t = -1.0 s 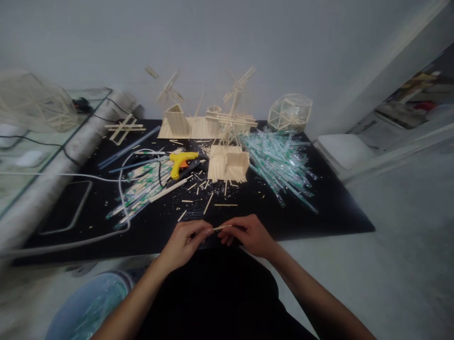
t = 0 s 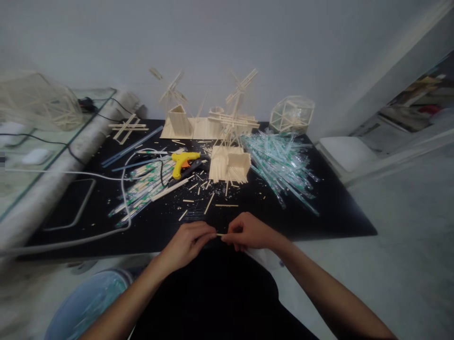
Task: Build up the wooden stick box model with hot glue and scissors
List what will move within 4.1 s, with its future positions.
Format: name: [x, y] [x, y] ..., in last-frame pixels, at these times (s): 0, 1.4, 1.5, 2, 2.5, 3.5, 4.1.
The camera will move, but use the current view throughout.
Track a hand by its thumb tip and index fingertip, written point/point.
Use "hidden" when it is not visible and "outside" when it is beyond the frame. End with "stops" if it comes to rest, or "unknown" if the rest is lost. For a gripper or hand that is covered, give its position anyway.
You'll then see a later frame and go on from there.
thin wooden stick: [221, 235] [219, 229] [219, 230] [220, 232] [221, 229] [213, 222] [220, 219]
left hand: [215, 234]/[219, 238] [215, 228]/[216, 237] [215, 228]/[216, 237] [216, 228]/[210, 240] [213, 223]/[202, 245] [212, 222]/[212, 226] [215, 225]/[216, 230]
right hand: [221, 239]/[230, 247] [222, 232]/[227, 234] [222, 233]/[227, 234] [221, 235]/[226, 235] [221, 224]/[227, 231] [215, 223]/[214, 223] [217, 223]/[219, 224]

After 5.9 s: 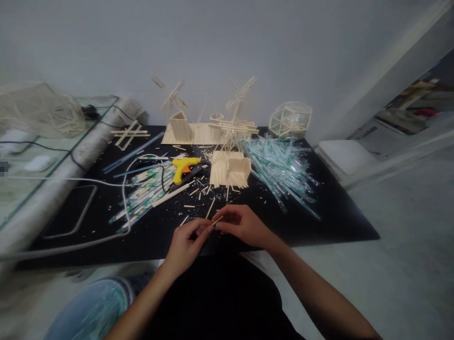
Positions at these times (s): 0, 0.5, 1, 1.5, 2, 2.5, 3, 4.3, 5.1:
thin wooden stick: [216, 221] [217, 222] [218, 225] [218, 227] [226, 237] [221, 237] [219, 232] [218, 232] [202, 214]
thin wooden stick: hidden hidden hidden hidden hidden hidden hidden [220, 234] [225, 225]
left hand: [212, 226]/[214, 228] [214, 227]/[214, 228] [216, 228]/[214, 235] [217, 230]/[215, 237] [223, 259]/[223, 238] [218, 252]/[220, 219] [221, 248]/[216, 216] [224, 251]/[220, 215] [208, 229]/[206, 199]
right hand: [216, 225]/[213, 222] [218, 223]/[222, 216] [218, 220]/[223, 222] [219, 219]/[224, 223] [217, 220]/[224, 227] [217, 217]/[225, 233] [231, 193]/[229, 194] [217, 238]/[219, 243] [221, 221]/[220, 218]

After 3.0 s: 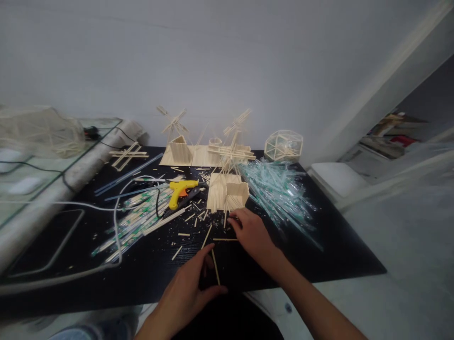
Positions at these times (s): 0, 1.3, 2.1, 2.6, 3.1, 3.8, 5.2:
thin wooden stick: [216, 266] [215, 268] [198, 245] hidden hidden [205, 237] [206, 234]
thin wooden stick: hidden [217, 272] [223, 259] stops
left hand: [218, 288]/[213, 246] [222, 293]/[217, 248] [204, 263]/[203, 227] [208, 254]/[213, 225] [205, 258]/[216, 226] [206, 253]/[217, 225] [205, 249]/[215, 226]
right hand: [230, 220]/[227, 221] [214, 276]/[216, 282] [219, 255]/[218, 250] [217, 260]/[216, 254] [219, 256]/[218, 244] stops

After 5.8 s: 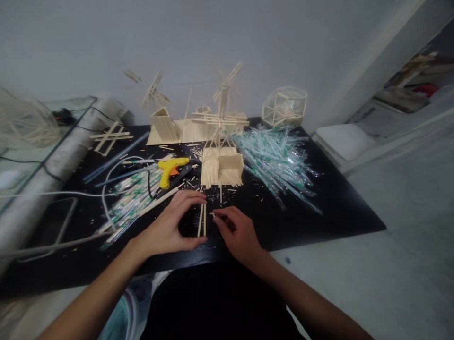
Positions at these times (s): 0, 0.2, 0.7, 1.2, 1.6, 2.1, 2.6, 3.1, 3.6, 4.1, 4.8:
thin wooden stick: [200, 220] [209, 231] [210, 231] [211, 231] [210, 231] [205, 217] [199, 218] stops
thin wooden stick: [205, 219] [213, 231] [213, 230] [213, 231] [212, 230] [207, 217] [208, 217] [204, 216] stops
thin wooden stick: [219, 213] [219, 213] [219, 213] [219, 213] [219, 213] [219, 213] [217, 210] [208, 219] [202, 219] [199, 222] [195, 217]
left hand: [206, 235]/[209, 205] [213, 247]/[213, 211] [218, 246]/[213, 213] [218, 244]/[212, 213] [218, 245]/[211, 214] [213, 225]/[205, 201] [216, 231]/[209, 202] [202, 219]/[206, 219] [197, 220]/[201, 221] [189, 214]/[193, 216] [191, 215]/[194, 215]
right hand: [216, 219]/[211, 213] [208, 223]/[205, 229] [207, 227]/[208, 226] [211, 226]/[211, 221] [215, 221]/[218, 221] [226, 213]/[218, 209] [225, 211]/[217, 213] [215, 222]/[206, 224] [206, 221]/[203, 224] [211, 223]/[210, 227] [200, 221]/[195, 218]

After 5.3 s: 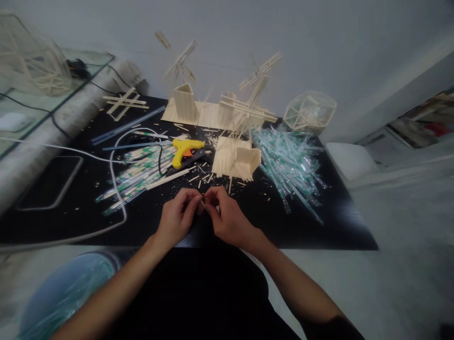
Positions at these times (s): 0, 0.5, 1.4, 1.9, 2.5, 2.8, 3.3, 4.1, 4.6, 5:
thin wooden stick: [204, 199] [204, 199] [200, 202] [210, 196] [222, 201] [224, 202] [219, 197] [216, 206] stops
left hand: [200, 197]/[201, 199] [200, 197]/[202, 200] [188, 195]/[190, 197] [196, 197]/[198, 192] [210, 206]/[213, 205] [215, 210]/[218, 210] [209, 208]/[214, 212] [211, 210]/[214, 211] [214, 211]/[215, 214] [216, 210]/[217, 215]
right hand: [209, 205]/[205, 199] [207, 205]/[206, 208] [243, 192]/[241, 197] [208, 202]/[208, 198] [219, 204]/[217, 206] [222, 206]/[221, 211] [222, 206]/[220, 210] [223, 201]/[220, 201] [222, 201]/[221, 204] [222, 200]/[222, 204]

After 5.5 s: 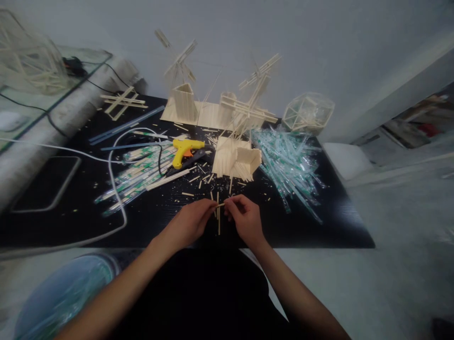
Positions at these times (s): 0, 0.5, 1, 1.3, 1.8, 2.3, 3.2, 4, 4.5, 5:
thin wooden stick: [220, 205] [217, 208] [211, 210] [213, 206] [217, 202] [219, 202] [211, 210] [217, 205] [214, 190] [213, 191]
left hand: [214, 210]/[220, 210] [213, 210]/[216, 215] [217, 209]/[210, 218] [223, 217]/[218, 212] [214, 208]/[220, 205] [213, 207]/[221, 205] [217, 211]/[211, 215] [213, 210]/[220, 209] [211, 203]/[214, 197] [212, 207]/[217, 208]
right hand: [225, 199]/[225, 205] [223, 203]/[222, 208] [221, 204]/[221, 210] [224, 200]/[223, 206] [244, 190]/[223, 203] [223, 200]/[220, 203] [221, 204]/[215, 212] [219, 205]/[219, 208] [241, 177]/[240, 176] [242, 177]/[239, 175]

